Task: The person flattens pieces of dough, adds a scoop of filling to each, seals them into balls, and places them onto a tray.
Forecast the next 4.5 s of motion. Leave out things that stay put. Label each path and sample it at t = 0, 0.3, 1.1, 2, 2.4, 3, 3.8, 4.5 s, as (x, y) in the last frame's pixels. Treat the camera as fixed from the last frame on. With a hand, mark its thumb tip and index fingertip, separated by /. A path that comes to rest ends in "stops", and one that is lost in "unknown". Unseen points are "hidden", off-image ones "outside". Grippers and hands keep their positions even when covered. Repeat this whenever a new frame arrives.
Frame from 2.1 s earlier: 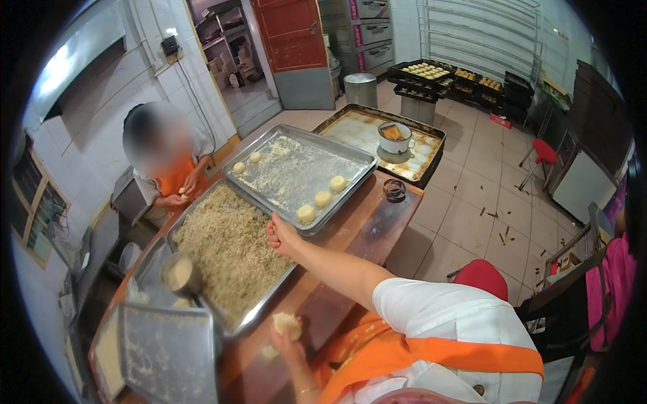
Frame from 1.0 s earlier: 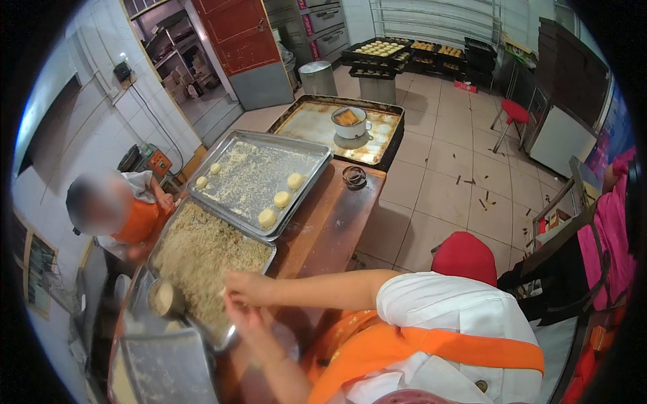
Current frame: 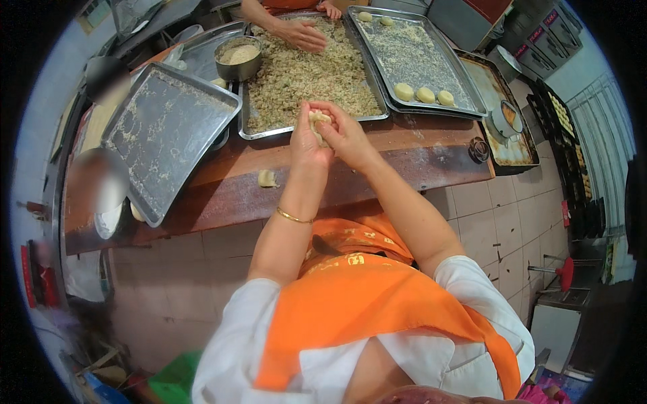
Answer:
filled dough ball: (319, 125) (319, 117) (312, 126) (320, 148) (338, 140) (339, 136) (358, 147) (361, 150)
left hand: (300, 102)/(314, 106) (293, 99)/(314, 95) (289, 106)/(301, 110) (312, 124)/(318, 118) (321, 123)/(341, 112) (310, 133)/(331, 122) (337, 131)/(361, 133) (355, 140)/(364, 138)
right hand: (315, 120)/(311, 98) (319, 98)/(311, 82) (309, 127)/(305, 103) (318, 155)/(301, 118) (315, 157)/(317, 115) (320, 141)/(324, 105) (354, 125)/(337, 141) (368, 125)/(332, 135)

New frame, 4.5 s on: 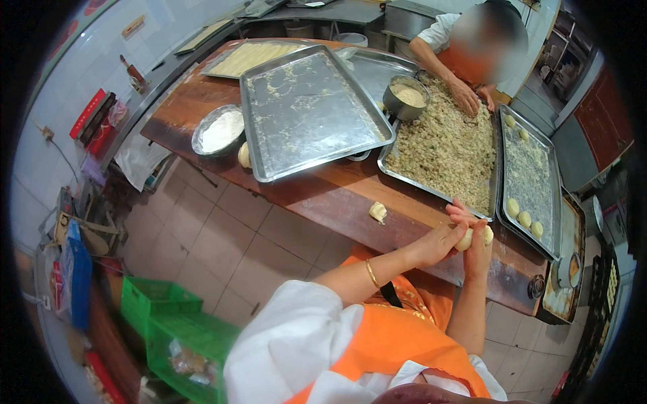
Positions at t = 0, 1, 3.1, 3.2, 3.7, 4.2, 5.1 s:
filled dough ball: (467, 238) (461, 243) (302, 202) (312, 202) (436, 249) (490, 264) (447, 233)
small dough scrap: hidden hidden hidden hidden (466, 251) (504, 271) (469, 235)
left hand: (469, 229)/(472, 230) (459, 225)/(467, 241) (299, 189)/(309, 178) (309, 190)/(319, 179) (440, 240)/(446, 242) (493, 247)/(499, 250) (450, 240)/(455, 234)
right hand: (484, 223)/(453, 214) (486, 222)/(454, 221) (290, 182)/(273, 188) (301, 177)/(284, 187) (455, 233)/(437, 227) (500, 270)/(504, 266) (465, 236)/(471, 227)

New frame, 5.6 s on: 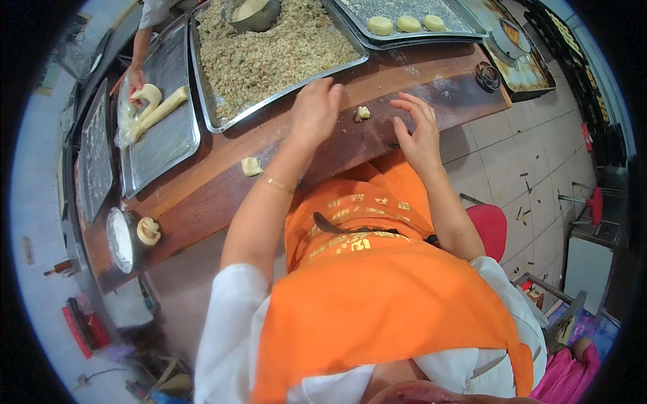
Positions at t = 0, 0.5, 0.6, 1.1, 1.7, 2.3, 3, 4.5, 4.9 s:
filled dough ball: hidden hidden hidden (310, 122) (376, 79) (446, 28) (457, 28) stops
small dough scrap: (251, 166) (251, 166) (251, 166) (251, 166) (251, 166) (251, 166) (251, 166) (273, 158) (271, 160)
small dough scrap: (363, 113) (363, 113) (363, 113) (363, 113) (363, 113) (363, 113) (363, 113) (363, 113) (276, 159)
left hand: (335, 91)/(327, 81) (334, 108)/(336, 83) (334, 106)/(335, 83) (314, 127)/(300, 105) (333, 90)/(344, 81) (293, 151)/(297, 146) (296, 153)/(300, 149) (269, 157)/(263, 150) (276, 166)/(271, 153)
right hand: (398, 121)/(395, 105) (400, 135)/(396, 126) (401, 134)/(397, 126) (372, 132)/(366, 121) (374, 89)/(373, 62) (446, 34)/(444, 20) (451, 27)/(447, 14) (371, 118)/(363, 104) (287, 154)/(278, 146)

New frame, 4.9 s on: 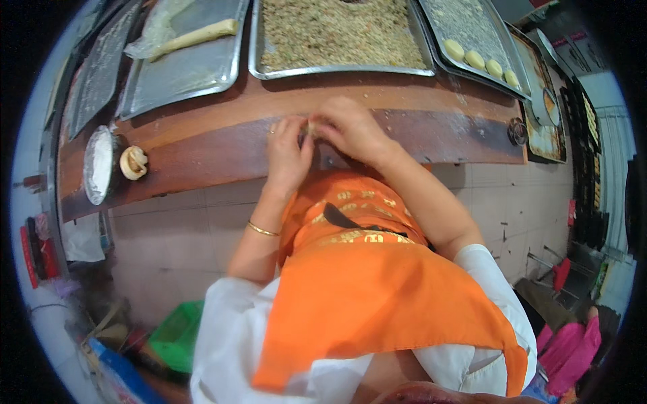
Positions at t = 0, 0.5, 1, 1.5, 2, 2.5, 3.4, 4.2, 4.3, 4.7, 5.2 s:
small dough scrap: (306, 128) (312, 131) (312, 131) (312, 131) (312, 131) (320, 123) (432, 119) stops
small dough scrap: (312, 128) (436, 108) stops
long dough log: (197, 36) (187, 41) (171, 38) hidden (237, 125) (232, 131) (272, 131) (262, 131) (261, 132) (297, 128) (294, 128)
left hand: (307, 136)/(307, 121) (224, 37)/(225, 15) (155, 29)/(164, 31) unknown
right hand: (325, 128)/(320, 116) (400, 149)/(397, 138) (427, 171)/(421, 166) (295, 101)/(306, 34) (315, 107)/(316, 87) (334, 132)/(329, 118) (386, 94)/(383, 79) (346, 136)/(340, 110) (351, 147)/(344, 127) (392, 141)/(390, 119) (383, 138)/(375, 120)

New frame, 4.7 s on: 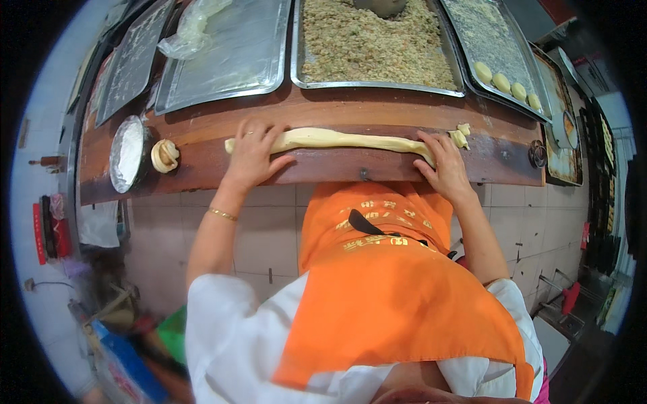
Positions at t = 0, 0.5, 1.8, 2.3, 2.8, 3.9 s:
long dough log: (334, 139) (334, 139) (347, 139) (361, 142) stops
left hand: (289, 153)/(281, 126) (323, 151)/(326, 126) (340, 138)/(337, 115) (417, 155)/(428, 136) (420, 155)/(423, 150) (459, 135)/(455, 127)
right hand: (421, 158)/(420, 136) (413, 154)/(407, 136) (394, 146)/(396, 114) (431, 157)/(437, 141) (430, 162)/(433, 146) (474, 165)/(474, 156)

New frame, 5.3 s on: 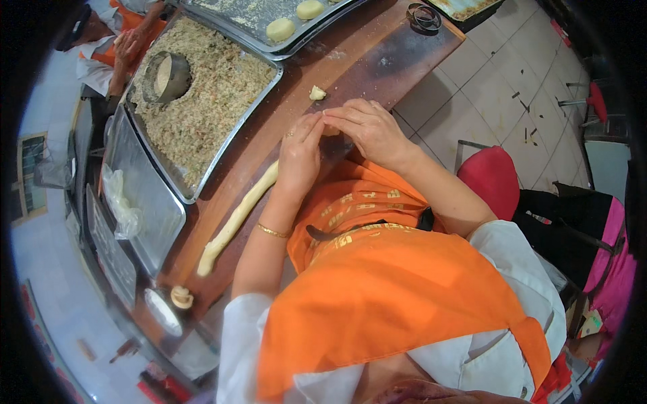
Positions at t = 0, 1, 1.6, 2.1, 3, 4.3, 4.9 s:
round dough wrapper: (331, 129) (336, 123) hidden hidden hidden (231, 149) (234, 162)
left hand: (314, 138)/(325, 120) (331, 123)/(327, 119) (337, 101)/(339, 73) (339, 90)/(342, 64) (354, 113)/(358, 84) (226, 140)/(228, 132) (225, 156)/(232, 143)
right hand: (348, 130)/(333, 119) (392, 126)/(384, 122) (418, 140)/(413, 136) (458, 193)/(454, 187) (456, 175)/(452, 171) (226, 110)/(228, 94) (221, 82)/(229, 75)

